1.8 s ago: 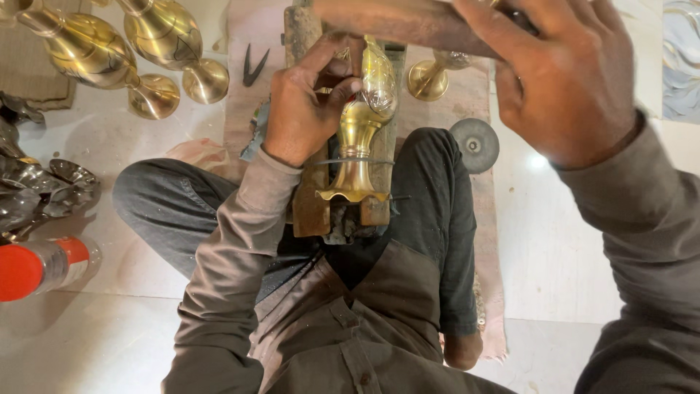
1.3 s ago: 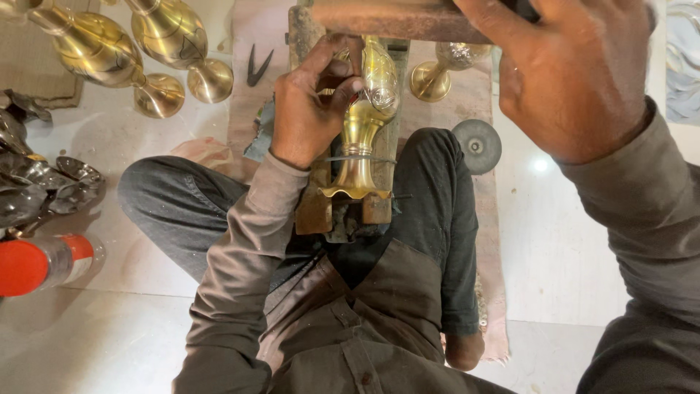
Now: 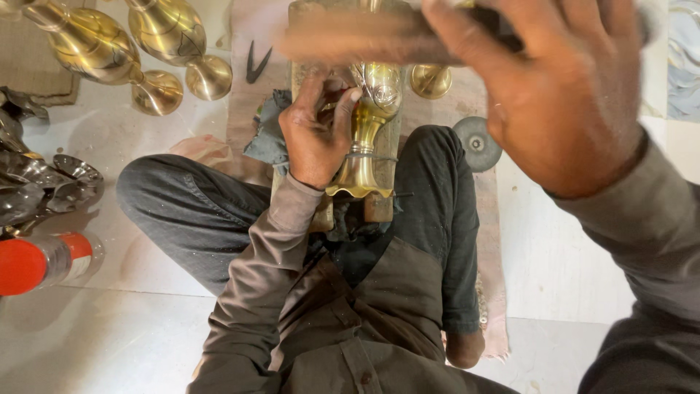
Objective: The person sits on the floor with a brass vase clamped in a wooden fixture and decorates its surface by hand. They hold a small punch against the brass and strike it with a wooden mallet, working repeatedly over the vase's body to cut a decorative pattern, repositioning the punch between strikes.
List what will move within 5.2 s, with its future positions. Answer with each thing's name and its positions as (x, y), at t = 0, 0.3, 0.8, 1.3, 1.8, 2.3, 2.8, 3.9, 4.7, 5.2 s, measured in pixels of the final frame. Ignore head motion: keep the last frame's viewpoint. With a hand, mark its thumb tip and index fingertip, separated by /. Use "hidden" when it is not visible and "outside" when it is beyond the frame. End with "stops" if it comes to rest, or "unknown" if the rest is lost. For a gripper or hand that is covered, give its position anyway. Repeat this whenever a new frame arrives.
wooden mallet stick: (454, 38) (466, 43) (444, 51) (439, 75) (474, 85) (472, 86) (462, 94) (489, 118) (459, 108) (469, 90)
small metal punch: (342, 81) (340, 87) (342, 94) hidden hidden hidden hidden hidden (368, 74) (369, 72)
left hand: (355, 92)/(333, 59) (355, 95)/(335, 63) (355, 102)/(344, 88) (355, 109)/(345, 94) (355, 116)/(347, 101) (356, 117)/(350, 106) (356, 122)/(351, 111) (366, 130)/(360, 103) (368, 95)/(370, 47) (367, 94)/(372, 40)
right hand: (526, 54)/(462, 27) (512, 60)/(453, 31) (495, 71)/(449, 40) (481, 88)/(446, 60) (474, 97)/(442, 71) (505, 89)/(469, 67) (514, 95)/(470, 75) (477, 118)/(449, 100) (480, 150)/(487, 112) (507, 130)/(501, 86)

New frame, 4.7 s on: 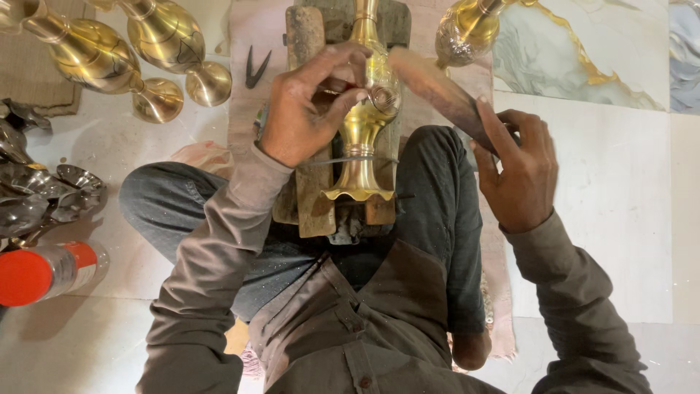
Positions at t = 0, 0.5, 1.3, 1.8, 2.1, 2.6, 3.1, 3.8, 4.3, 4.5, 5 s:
wooden mallet stick: (454, 104) (462, 85) (509, 96) (511, 126) (511, 140) (467, 153) (522, 153) (527, 79) (438, 24) (439, 18) (477, 67)
small metal punch: (360, 72) (361, 71) (390, 98) (395, 101) (403, 113) (408, 120) (410, 123) (391, 89) (340, 87) (337, 87) (352, 73)
left hand: (361, 93)/(361, 45) (360, 92)/(363, 38) (374, 106)/(406, 72) (377, 109)/(412, 84) (378, 108)/(418, 100) (383, 119)/(425, 109) (382, 114)/(424, 110) (375, 104)/(395, 69) (354, 101)/(344, 76) (354, 97)/(337, 76) (359, 85)/(344, 39)
right hand: (477, 146)/(481, 107) (502, 124)/(494, 80) (498, 140)/(533, 97) (488, 158)/(531, 129) (490, 168)/(515, 138) (468, 192)/(485, 155) (492, 175)/(530, 151) (521, 121)/(536, 70) (506, 52)/(460, 22) (497, 45)/(446, 17) (500, 76)/(472, 50)

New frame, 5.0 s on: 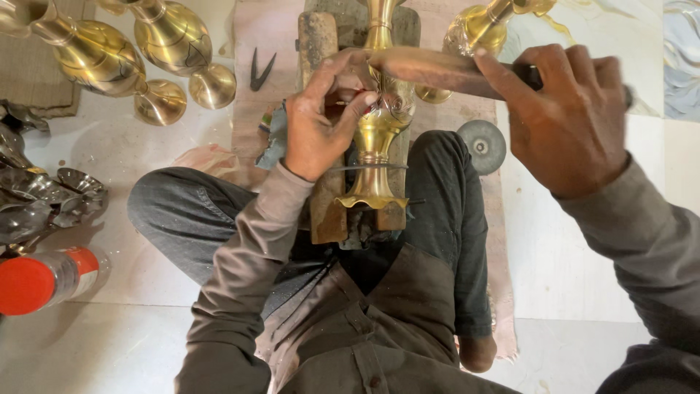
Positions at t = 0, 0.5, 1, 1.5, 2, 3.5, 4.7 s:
wooden mallet stick: (492, 77) (502, 38) (541, 53) (460, 123) (508, 95) (541, 144) (463, 151)
small metal punch: (367, 80) (371, 77) (385, 75) (392, 89) (394, 90) (404, 117) (408, 121)
left hand: (373, 92)/(360, 46) (375, 96)/(369, 48) (381, 98)/(382, 47) (382, 107)/(395, 64) (378, 106)/(394, 65) (387, 126)/(423, 101) (372, 117)/(426, 108)
right hand: (515, 86)/(488, 60) (543, 58)/(510, 33) (554, 75)/(520, 48) (479, 160)/(482, 117) (515, 141)/(525, 89) (504, 162)/(552, 141) (470, 188)/(481, 150)

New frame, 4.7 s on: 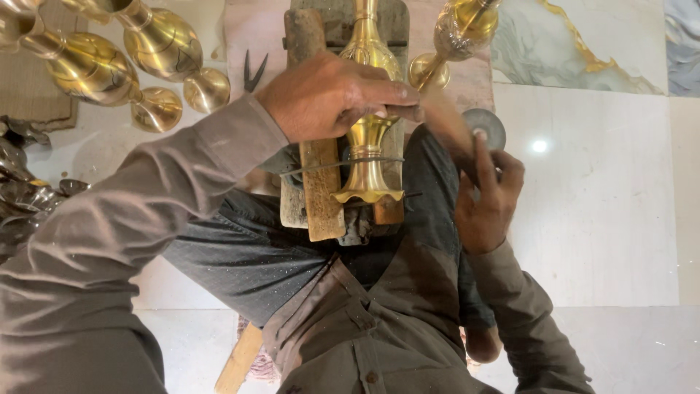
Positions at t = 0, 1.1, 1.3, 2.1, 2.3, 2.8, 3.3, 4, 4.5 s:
wooden mallet stick: (459, 140) (472, 173) (466, 165) (528, 147) (495, 121) (459, 114) (479, 131) (459, 123) (482, 91)
small metal punch: (400, 112) (406, 137) (407, 139) (392, 117) (383, 104) (371, 106) (383, 111) (381, 98) (380, 93)
left hand: (364, 110)/(417, 98) (384, 121)/(423, 131) (379, 122)/(413, 135) (361, 109)/(395, 104) (354, 105)/(387, 90) (355, 112)/(384, 89) (353, 115)/(384, 94) (373, 112)/(384, 75) (374, 107)/(383, 70)
right hand: (468, 177)/(477, 138) (466, 181)/(474, 173) (467, 180)/(494, 166) (496, 162)/(525, 136) (498, 155)/(515, 117) (495, 149)/(497, 110) (491, 153)/(505, 120) (490, 162)/(491, 123) (515, 134)/(511, 85)

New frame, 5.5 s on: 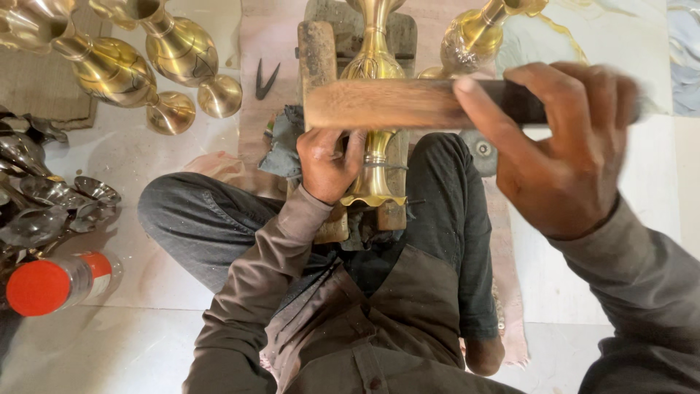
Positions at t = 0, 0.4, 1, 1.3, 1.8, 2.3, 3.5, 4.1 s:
wooden mallet stick: (470, 104) (474, 106) (501, 91) (502, 109) (555, 131) (483, 130) (526, 74) (469, 21)
small metal punch: (372, 104) (368, 107) (381, 101) (388, 102) (408, 111) (404, 112) (367, 79) (357, 85)
left hand: (360, 125)/(358, 116) (374, 107)/(372, 80) (378, 111)/(382, 86) (378, 113)/(395, 83) (376, 118)/(418, 89) (377, 115)/(418, 91) (372, 98)/(364, 53) (365, 97)/(343, 58)
right hand: (500, 104)/(459, 80) (507, 111)/(479, 88) (528, 132)/(525, 84) (530, 134)/(523, 93) (527, 156)/(582, 128) (509, 168)/(523, 127) (545, 75)/(512, 53) (549, 48)/(480, 28)

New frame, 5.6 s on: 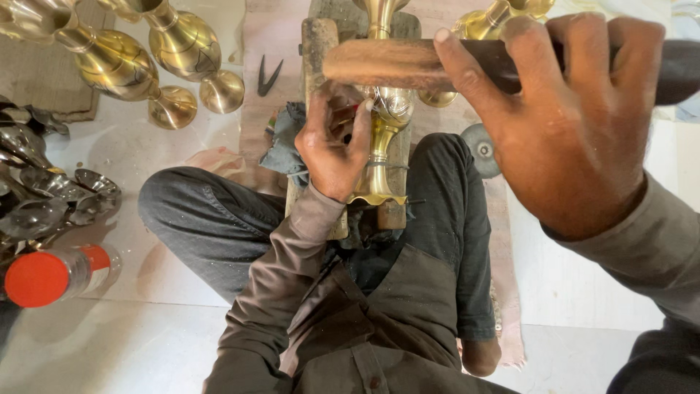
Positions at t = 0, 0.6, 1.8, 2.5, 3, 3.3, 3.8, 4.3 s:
wooden mallet stick: (498, 68) (486, 50) (516, 30) (536, 105) (460, 152) (476, 132) (504, 102) (494, 91)
small metal punch: (350, 96) (357, 93) (382, 69) (422, 86) (430, 95) (431, 94) (423, 78) (384, 72)
left hand: (362, 107)/(342, 82) (366, 102)/(346, 72) (383, 91)/(374, 46) (401, 101)/(431, 61) (404, 93)/(448, 72) (404, 95)/(448, 71) (409, 86)/(437, 48) (384, 91)/(382, 39)
right hand: (504, 83)/(466, 47) (527, 64)/(476, 37) (570, 73)/(525, 32) (524, 148)/(537, 97) (472, 184)/(485, 142) (491, 175)/(506, 130) (526, 151)/(536, 105) (519, 114)/(500, 80)

